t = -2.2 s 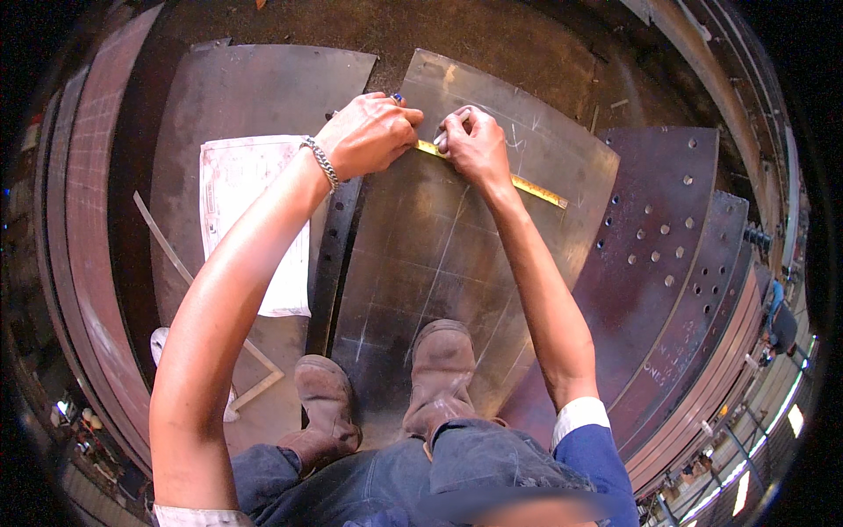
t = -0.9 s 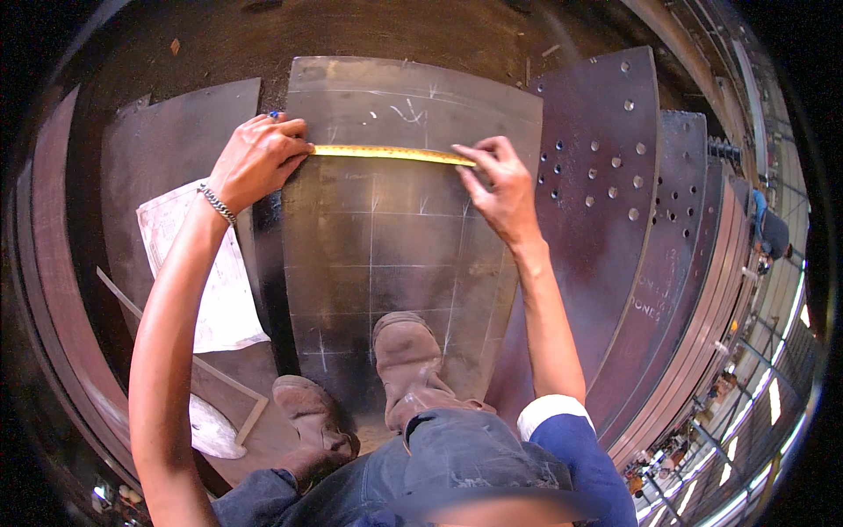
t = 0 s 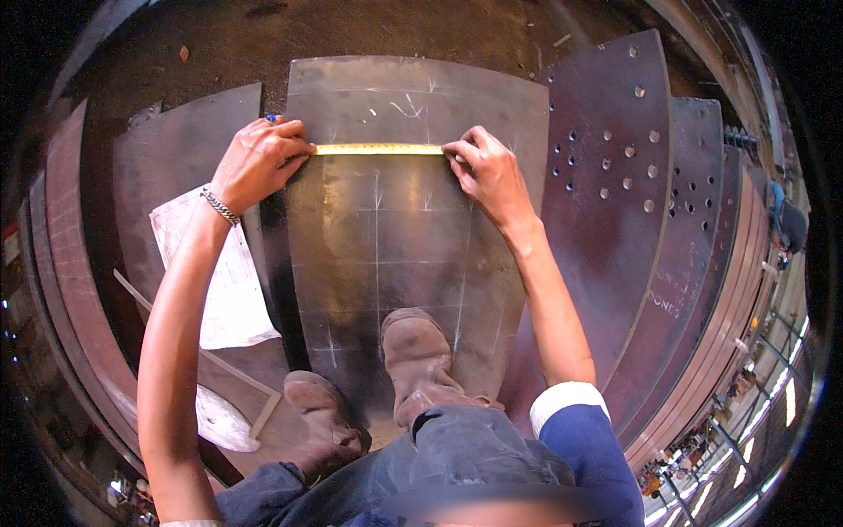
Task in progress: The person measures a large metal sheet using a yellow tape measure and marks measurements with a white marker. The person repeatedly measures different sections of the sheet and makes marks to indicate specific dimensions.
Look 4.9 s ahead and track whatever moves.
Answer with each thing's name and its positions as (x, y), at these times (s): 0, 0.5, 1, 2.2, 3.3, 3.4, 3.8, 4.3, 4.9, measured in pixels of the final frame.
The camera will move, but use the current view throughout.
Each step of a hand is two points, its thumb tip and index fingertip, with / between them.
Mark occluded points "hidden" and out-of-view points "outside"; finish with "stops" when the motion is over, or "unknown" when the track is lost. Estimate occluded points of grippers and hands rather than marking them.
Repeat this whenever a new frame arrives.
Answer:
yellow tape measure: (373, 149) (365, 113) (368, 104) (416, 103) stops
left hand: (301, 158)/(306, 151) (288, 133)/(302, 115) (293, 115)/(302, 101) (292, 113)/(310, 100) (301, 111)/(312, 102) stops
right hand: (454, 162)/(450, 151) (457, 131)/(461, 117) (456, 122)/(457, 108) (531, 135)/(536, 127) stops

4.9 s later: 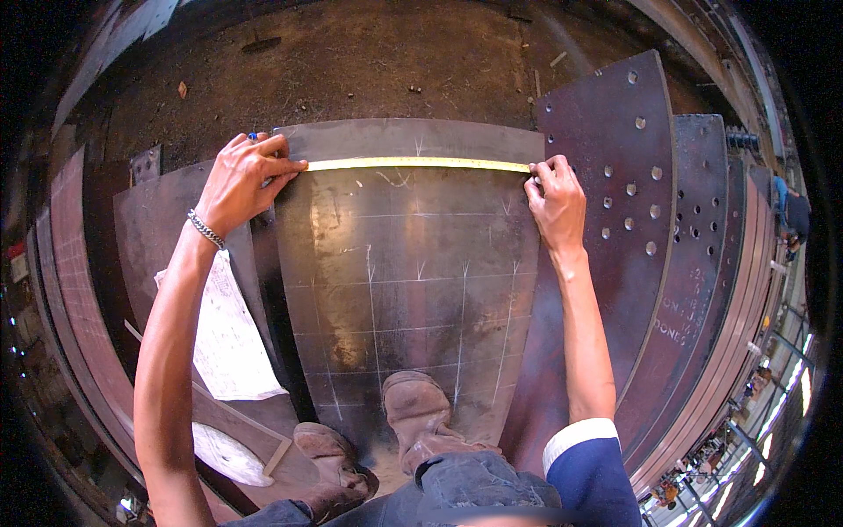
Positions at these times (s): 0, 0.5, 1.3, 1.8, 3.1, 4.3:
white chalk marker: hidden hidden (563, 173) (513, 154) stops
right hand: (533, 180)/(537, 174) (533, 181)/(539, 172) (570, 146)/(559, 153) (518, 132)/(513, 148) (513, 136)/(511, 151) (511, 136)/(511, 151)

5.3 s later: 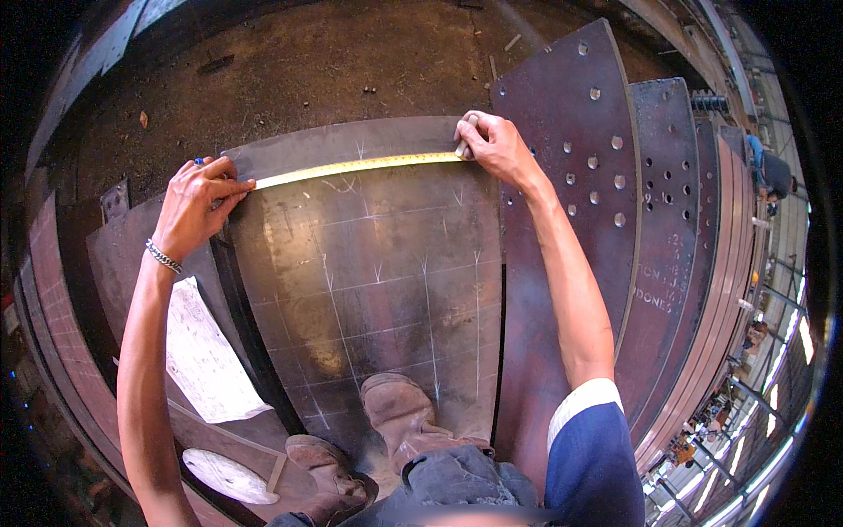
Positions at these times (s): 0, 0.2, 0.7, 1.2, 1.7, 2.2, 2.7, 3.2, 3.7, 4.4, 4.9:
yellow tape measure: (353, 166) (353, 166) (359, 165) (356, 165) (357, 165) (358, 165) (338, 169) (307, 174) stops
white chalk marker: (462, 149) (463, 148) (468, 115) (461, 147) (471, 112) hidden hidden hidden hidden hidden hidden
right hand: (457, 125)/(460, 140) (457, 125)/(460, 137) (469, 99)/(466, 111) (459, 123)/(460, 138) (465, 108)/(471, 111) (482, 154)/(478, 142) (461, 171)/(459, 156) (394, 175)/(387, 159) (382, 178)/(383, 165) stops

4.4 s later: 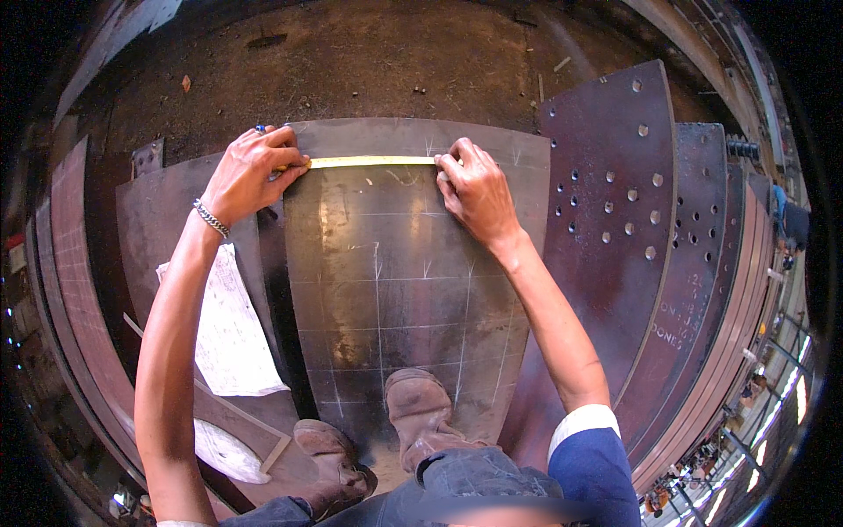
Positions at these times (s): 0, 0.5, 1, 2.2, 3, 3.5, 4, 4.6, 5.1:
yellow tape measure: (366, 161) (364, 161) (364, 161) (365, 164) (342, 163) (327, 163) (326, 163) (329, 162) (339, 162)
right hand: (439, 177)/(447, 168) (443, 178)/(444, 164) (442, 177)/(441, 162) (438, 179)/(446, 166) (353, 121)/(357, 138) (335, 132)/(345, 142) (331, 129)/(344, 132) (338, 125)/(348, 137) (334, 140)/(344, 121)

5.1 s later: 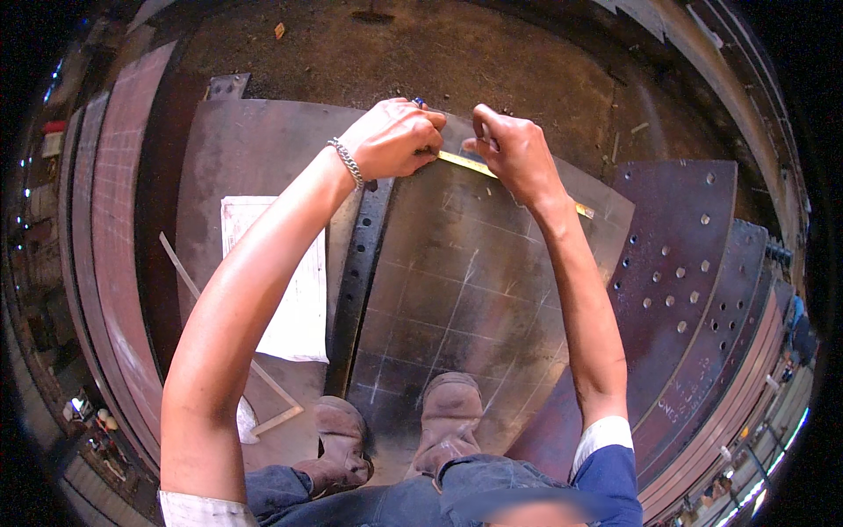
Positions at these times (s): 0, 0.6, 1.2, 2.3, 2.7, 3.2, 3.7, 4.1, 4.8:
yellow tape measure: (464, 162) (461, 160) (462, 162) (452, 158) (465, 162) (453, 158) (467, 164) (481, 166) (457, 102)
white chalk marker: hidden hidden (470, 150) (467, 134) (470, 144) (469, 147) (493, 113) (552, 162) (617, 264)
left hand: (428, 157)/(427, 151) (430, 157)/(428, 152) (432, 156)/(428, 151) (431, 157)/(428, 149) (433, 156)/(430, 150) (431, 156)/(427, 149) (432, 154)/(427, 148) (431, 154)/(423, 148) (367, 153)/(402, 103)
right hand: (466, 140)/(482, 127) (463, 141)/(475, 124) (469, 138)/(474, 149) (455, 136)/(470, 137) (471, 128)/(477, 136) (460, 139)/(471, 145) (483, 111)/(494, 115) (544, 147)/(548, 158) (618, 250)/(613, 257)

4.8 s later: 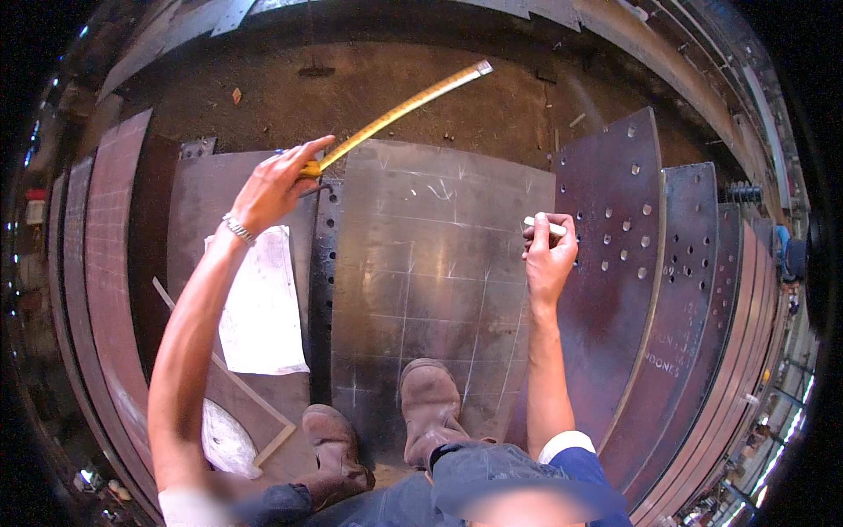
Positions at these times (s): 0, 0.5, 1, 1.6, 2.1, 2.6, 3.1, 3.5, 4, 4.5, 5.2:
yellow tape measure: (373, 128) (222, 336) (283, 385) (325, 394) (358, 395) (313, 323) (553, 239) (571, 242) (579, 255) (568, 247) (568, 248)
white chalk marker: (544, 227) (377, 300) hidden hidden hidden hidden hidden hidden hidden hidden hidden
left hand: (312, 182)/(331, 137) (230, 377)/(216, 333) (305, 414)/(278, 385) (294, 391)/(277, 372) (265, 406)/(259, 398) (130, 276)/(126, 268) (318, 182)/(322, 171) (352, 195)/(352, 184) (361, 203)/(362, 193) (352, 198)/(362, 194) (350, 200)/(358, 194)
right hand: (541, 213)/(539, 222) (368, 302)/(375, 308) (338, 368)/(341, 362) (333, 423)/(315, 373) (412, 428)/(397, 381) (568, 385)/(585, 355) (540, 434)/(546, 419) (523, 436)/(529, 422) stops

